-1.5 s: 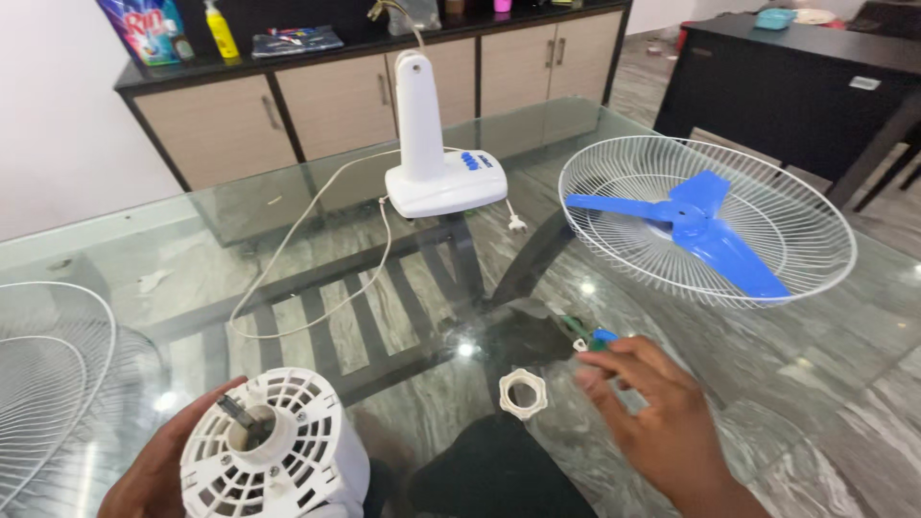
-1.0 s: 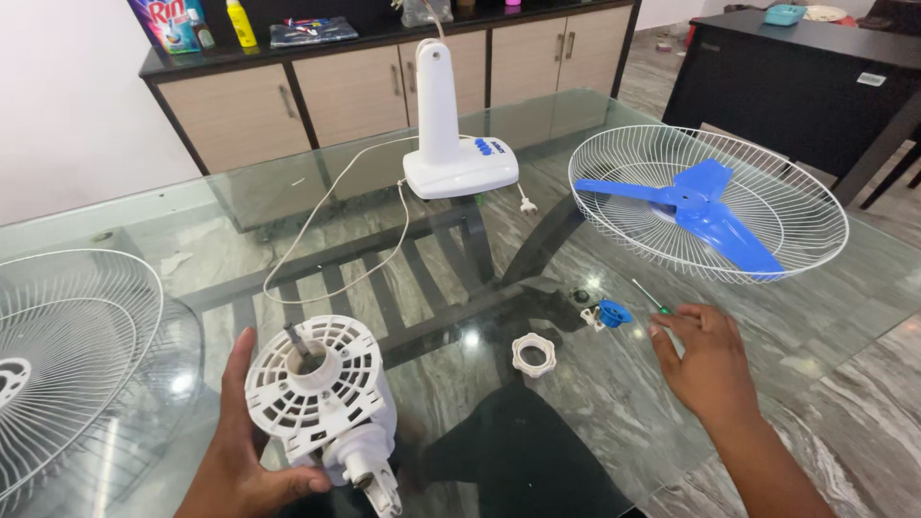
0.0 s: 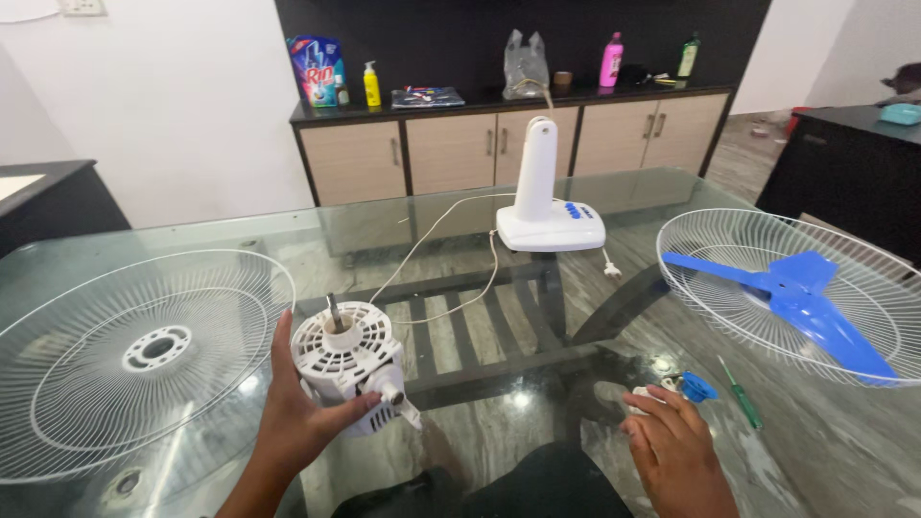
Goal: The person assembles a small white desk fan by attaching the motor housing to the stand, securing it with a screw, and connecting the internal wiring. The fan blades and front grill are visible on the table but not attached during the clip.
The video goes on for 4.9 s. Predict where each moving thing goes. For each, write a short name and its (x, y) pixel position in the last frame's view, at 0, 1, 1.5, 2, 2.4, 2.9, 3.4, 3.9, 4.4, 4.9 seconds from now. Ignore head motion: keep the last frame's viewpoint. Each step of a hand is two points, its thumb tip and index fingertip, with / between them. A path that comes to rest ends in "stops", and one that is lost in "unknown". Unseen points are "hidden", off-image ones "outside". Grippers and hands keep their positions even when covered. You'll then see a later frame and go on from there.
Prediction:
white fan motor housing: (350, 360) (326, 360) (327, 377) (323, 345) (298, 333) (268, 356) (265, 348) (278, 354) (286, 362) (292, 374)
white fan stand with blue buttons and cord: (538, 210) (538, 210) (552, 222) (508, 249) (510, 262) (506, 274) (519, 277) (509, 283) stops
white plastic ring nut: (643, 401) (661, 413) stops
left hand: (373, 400)/(288, 312) (352, 392)/(296, 334) (359, 396)/(319, 335) (359, 367)/(303, 317) (337, 337)/(268, 312) (320, 366)/(228, 342) (322, 360)/(210, 332) (334, 368)/(211, 340) (337, 377)/(233, 347) (341, 389)/(242, 363)
right hand: (633, 428)/(629, 424) (533, 283)/(535, 278) (526, 192)/(575, 170) (480, 250)/(503, 209) (460, 292)/(473, 239) (445, 321)/(437, 260) (450, 323)/(429, 275) (438, 335)/(410, 294) (435, 335)/(407, 294) (433, 332)/(402, 302)

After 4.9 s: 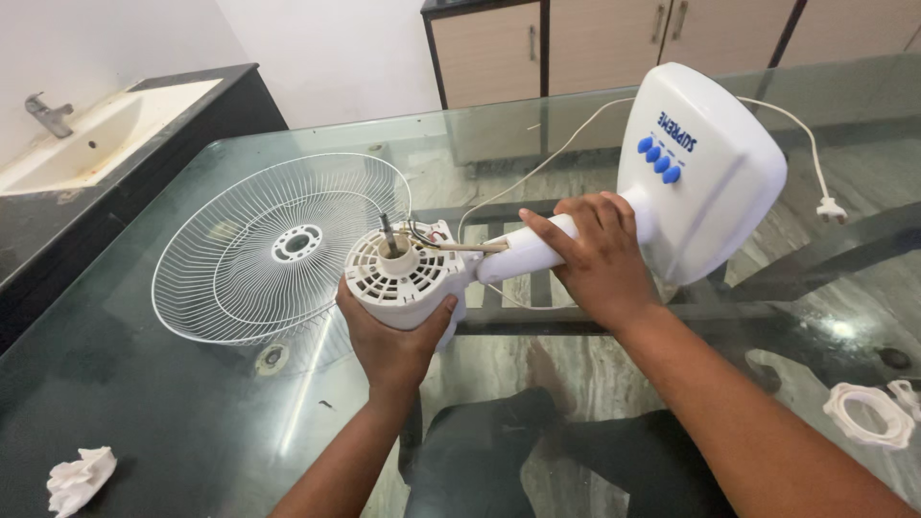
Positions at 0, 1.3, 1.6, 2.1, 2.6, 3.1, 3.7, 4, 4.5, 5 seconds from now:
white fan motor housing: (406, 279) (407, 285) (405, 279) (412, 282) (414, 281) (415, 279) (412, 274) (415, 277) (408, 280) (497, 14)
white fan stand with blue buttons and cord: (655, 201) (664, 206) (659, 204) (657, 206) (664, 203) (692, 201) (646, 232) (648, 237) (639, 261) (640, 276)
left hand: (452, 301)/(362, 262) (418, 287)/(358, 248) (437, 292)/(352, 238) (414, 279)/(369, 238) (416, 278)/(375, 237) (446, 294)/(341, 237) (445, 292)/(353, 234) (444, 293)/(354, 239) (433, 287)/(347, 232) (588, 44)/outside
right hand: (555, 254)/(523, 216) (550, 262)/(530, 210) (545, 259)/(531, 208) (545, 267)/(528, 212) (489, 256)/(483, 235) (562, 170)/(563, 163) (731, 80)/(719, 72) (749, 74)/(703, 83) (613, 189)/(628, 130) (601, 226)/(630, 143)

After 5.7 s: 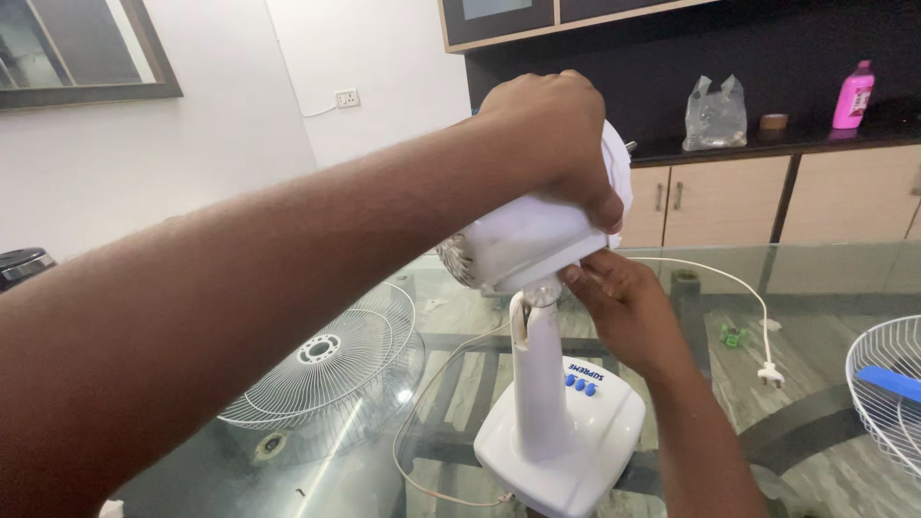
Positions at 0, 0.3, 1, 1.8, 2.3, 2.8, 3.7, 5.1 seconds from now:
white fan motor housing: (535, 223) (536, 218) (529, 237) (518, 256) (519, 275) (439, 312) (530, 320) (417, 204)
left hand: (599, 233)/(559, 158) (604, 223)/(563, 175) (598, 221)/(564, 182) (611, 189)/(534, 179) (479, 377)/(467, 335) (466, 365)/(488, 353) (537, 301)/(499, 263) (413, 261)/(393, 189)
right hand: (566, 268)/(552, 257) (561, 264)/(544, 255) (550, 269)/(535, 261) (552, 311)/(564, 297) (552, 349)/(614, 206) (473, 374)/(483, 284) (483, 440)/(498, 397) (531, 341)/(619, 224)

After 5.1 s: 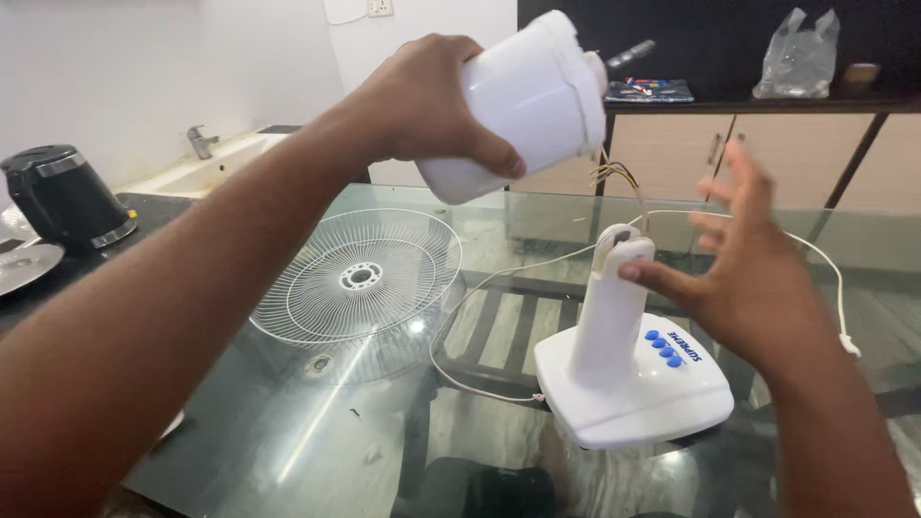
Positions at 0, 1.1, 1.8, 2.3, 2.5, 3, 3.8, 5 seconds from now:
white fan motor housing: (511, 108) (727, 122) (687, 103) (663, 109) (639, 119) (615, 102) (578, 103) (610, 132)
left hand: (504, 173)/(480, 89) (692, 163)/(644, 29) (621, 207)/(551, 47) (621, 212)/(553, 92) (603, 214)/(558, 126) (564, 207)/(557, 169) (543, 166)/(546, 122) (574, 190)/(564, 140)
right hand: (619, 274)/(743, 150) (746, 179)/(919, 73) (727, 176)/(842, 89) (717, 177)/(822, 98) (695, 184)/(785, 103) (680, 185)/(759, 122) (644, 201)/(655, 191) (663, 222)/(663, 225)

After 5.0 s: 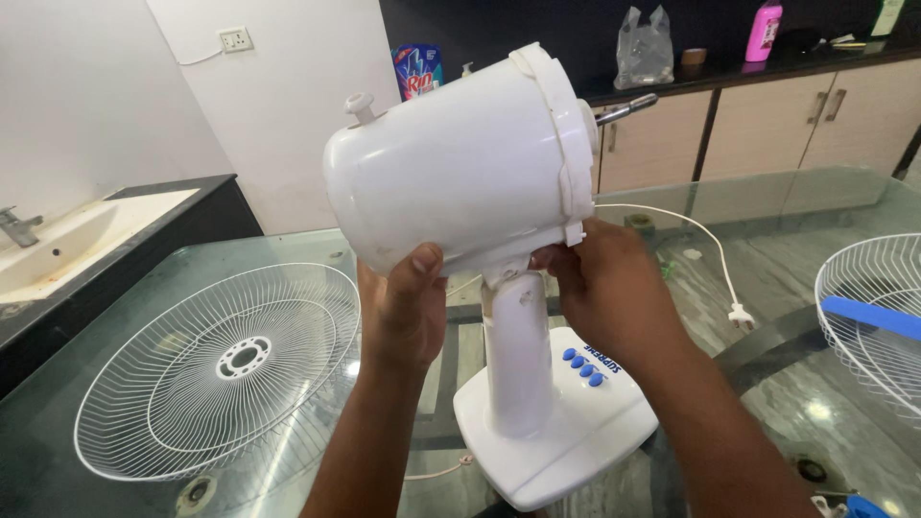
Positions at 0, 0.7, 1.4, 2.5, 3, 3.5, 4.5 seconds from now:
white fan motor housing: (460, 165) (470, 171) (445, 181) (419, 225) (441, 187) (432, 175) (425, 183)
white fan stand with blue buttons and cord: (530, 406) (529, 408) (522, 399) (508, 408) stops
left hand: (429, 248)/(416, 177) (447, 249)/(405, 186) (406, 279)/(430, 209) (491, 254)/(497, 235) (464, 248)/(487, 278) (449, 252)/(482, 274) (456, 255)/(476, 266)
right hand: (547, 250)/(548, 252) (554, 253)/(552, 259) (538, 259)/(539, 260) (523, 273)/(539, 281) (531, 277)/(536, 281) (503, 277)/(520, 272) (511, 267)/(516, 268)

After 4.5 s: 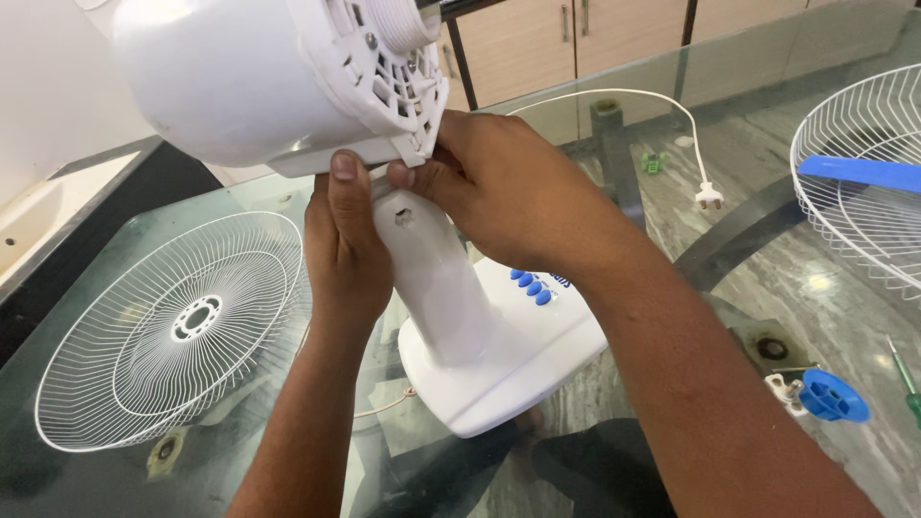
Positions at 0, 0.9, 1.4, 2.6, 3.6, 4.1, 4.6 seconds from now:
white fan motor housing: (276, 75) (341, 82) (321, 89) (292, 63) (310, 127) (274, 87) (307, 31)
white fan stand with blue buttons and cord: (460, 331) (474, 326) (457, 329) (466, 329) (440, 331) (436, 326) (436, 335)
metal bolt: (793, 370) (793, 370) hidden (783, 376) (414, 229) (401, 209) (402, 208)
right hand: (393, 165)/(415, 169) (400, 175)/(422, 165) (730, 331)/(740, 312) (793, 383)/(799, 371) (423, 266)/(429, 241) (415, 234)/(419, 213) (402, 211)/(434, 176)

